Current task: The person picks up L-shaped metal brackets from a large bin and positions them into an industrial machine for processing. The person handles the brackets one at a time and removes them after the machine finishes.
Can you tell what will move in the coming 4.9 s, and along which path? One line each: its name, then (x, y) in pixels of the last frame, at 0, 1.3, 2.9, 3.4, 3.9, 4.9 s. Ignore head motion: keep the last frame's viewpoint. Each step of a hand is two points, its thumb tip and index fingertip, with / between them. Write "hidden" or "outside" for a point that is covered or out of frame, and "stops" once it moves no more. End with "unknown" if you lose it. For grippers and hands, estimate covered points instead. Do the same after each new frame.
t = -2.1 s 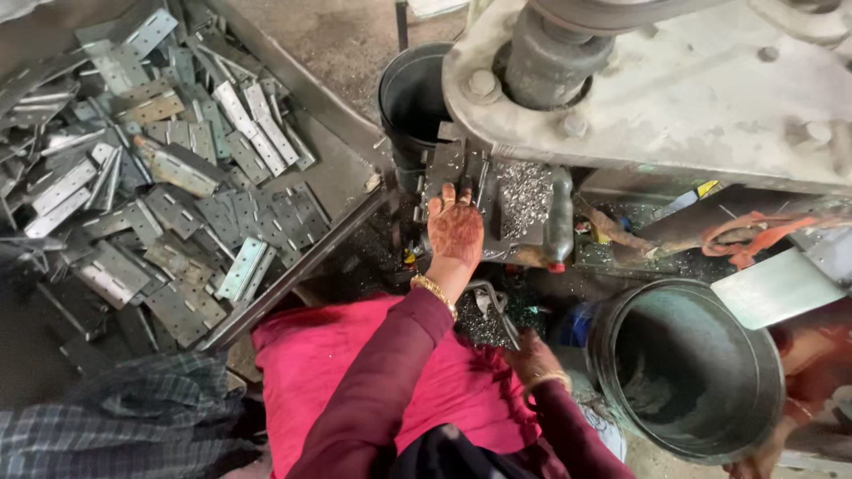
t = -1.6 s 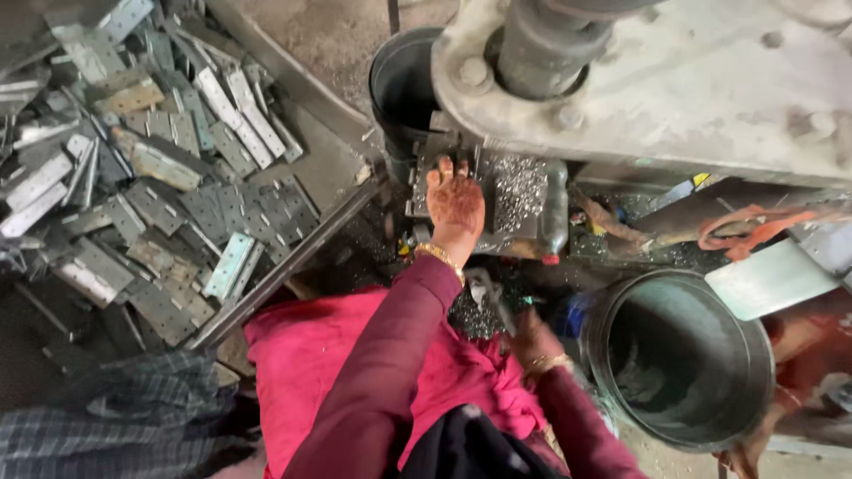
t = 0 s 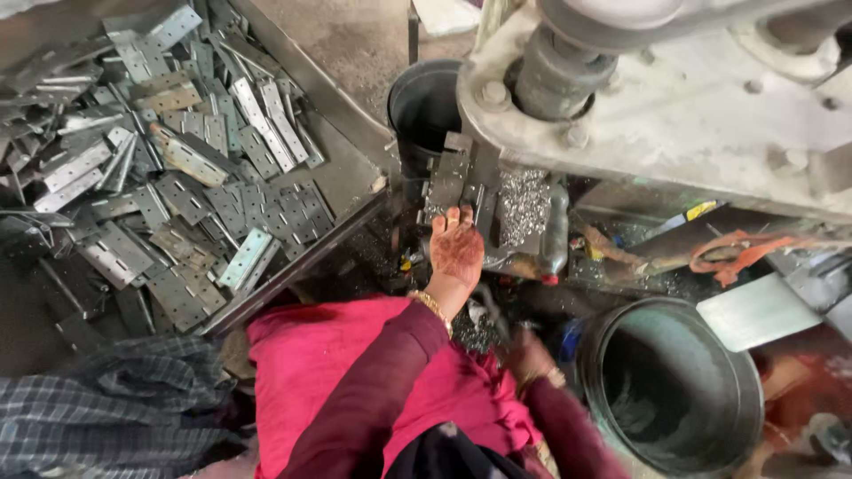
shiny bluish metal hinge bracket: (248, 261) (248, 261) (452, 183) (443, 176) (447, 182) (443, 185)
left hand: (468, 242)/(465, 238) (454, 206)/(453, 200) (462, 234)/(455, 231) (446, 223)/(444, 224) (456, 223)/(451, 226) (470, 239)/(466, 218)
right hand: (496, 344)/(518, 329) (502, 362)/(512, 354) (497, 347)/(517, 338) (490, 339)/(515, 328) (497, 349)/(521, 335) (494, 353)/(521, 328)

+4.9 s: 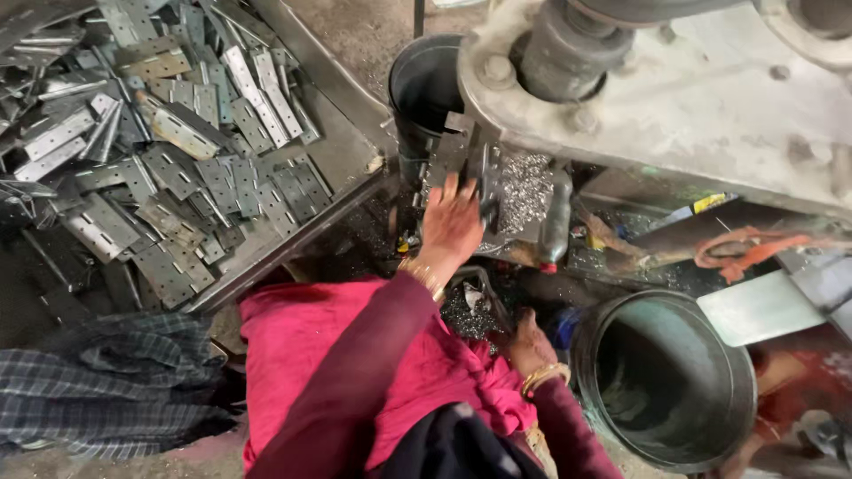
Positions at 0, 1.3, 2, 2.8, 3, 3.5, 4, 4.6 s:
dark gray metal hinge bracket: (301, 188) (301, 188) (301, 188) (301, 188) (301, 188) (301, 188) (265, 191) (459, 173)
bent metal machine lever: (497, 306) (504, 304) (497, 300) (496, 314) (490, 315) (498, 321) (504, 325) (508, 303)
left hand: (475, 224)/(472, 202) (440, 213)/(434, 211) (447, 207)/(443, 209) (475, 210)/(469, 204) (477, 211)/(472, 202) (450, 208)/(452, 179) (303, 193)/(288, 173) (486, 237)/(486, 220)
right hand: (494, 339)/(522, 316) (488, 315)/(532, 291) (493, 334)/(514, 322) (504, 340)/(515, 333) (495, 345)/(508, 335) (508, 342)/(507, 349) (518, 339)/(502, 355) (507, 325)/(529, 306)

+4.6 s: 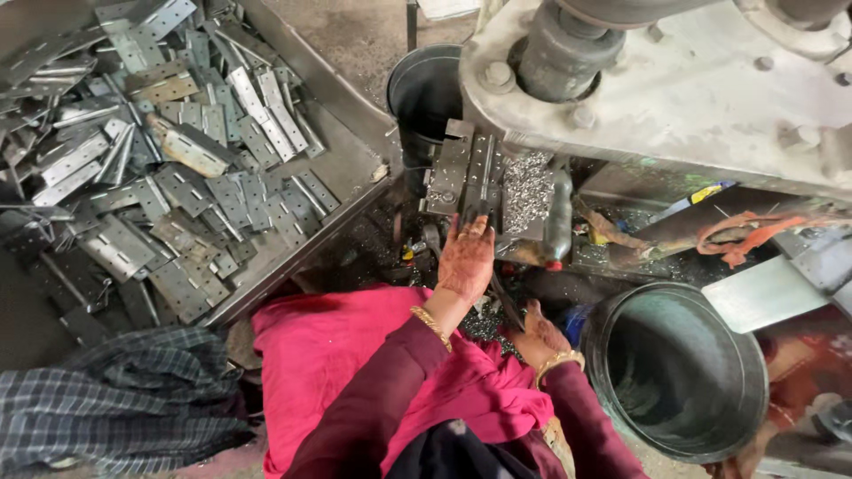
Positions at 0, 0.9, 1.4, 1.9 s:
left hand: (484, 240)/(484, 223) (477, 216)/(473, 199) (481, 205)/(473, 192) (481, 198)/(476, 189)
right hand: (507, 326)/(528, 307) (509, 338)/(521, 333) (498, 344)/(512, 338) (498, 344)/(523, 324)

